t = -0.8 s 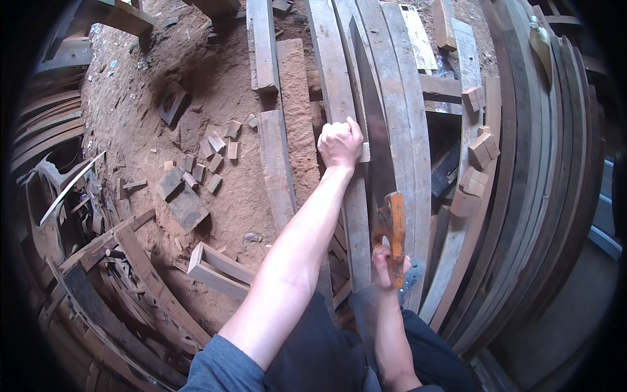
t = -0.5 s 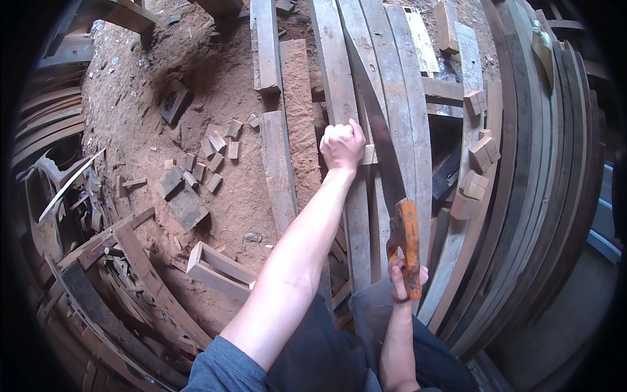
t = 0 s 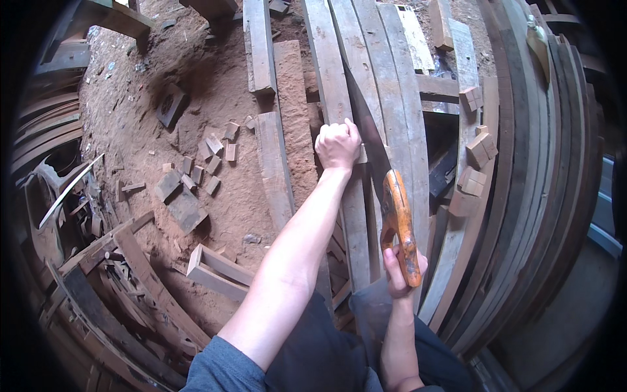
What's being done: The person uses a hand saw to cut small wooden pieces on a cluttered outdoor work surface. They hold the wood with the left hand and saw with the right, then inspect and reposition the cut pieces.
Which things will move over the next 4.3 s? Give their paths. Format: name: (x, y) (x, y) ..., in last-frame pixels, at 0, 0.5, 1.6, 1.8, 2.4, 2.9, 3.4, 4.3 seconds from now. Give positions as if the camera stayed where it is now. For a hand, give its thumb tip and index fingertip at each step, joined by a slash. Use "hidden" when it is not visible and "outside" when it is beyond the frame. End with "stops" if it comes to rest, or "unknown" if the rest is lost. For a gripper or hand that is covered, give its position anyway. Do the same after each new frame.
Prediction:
hand saw with orange handle: (380, 165) (380, 161) (385, 184) (388, 209) (392, 215) (462, 245) (491, 247) (481, 245)
small wooden block with cut lines: (362, 154) (361, 153) (364, 155) (365, 160) (366, 152) (368, 153) (361, 158) (370, 205)
left hand: (347, 121)/(345, 135) (351, 123)/(346, 135) (348, 132)/(345, 141) (349, 134)/(346, 143) (349, 131)/(347, 140) (351, 132)/(348, 141) (356, 169)/(349, 149) (354, 211)/(365, 192)
right hand: (387, 252)/(391, 255) (384, 243)/(389, 250) (391, 281)/(397, 284) (394, 304)/(399, 305) (397, 315)/(401, 319) (451, 377)/(462, 372) (497, 357)/(506, 348) (499, 343)/(505, 329)

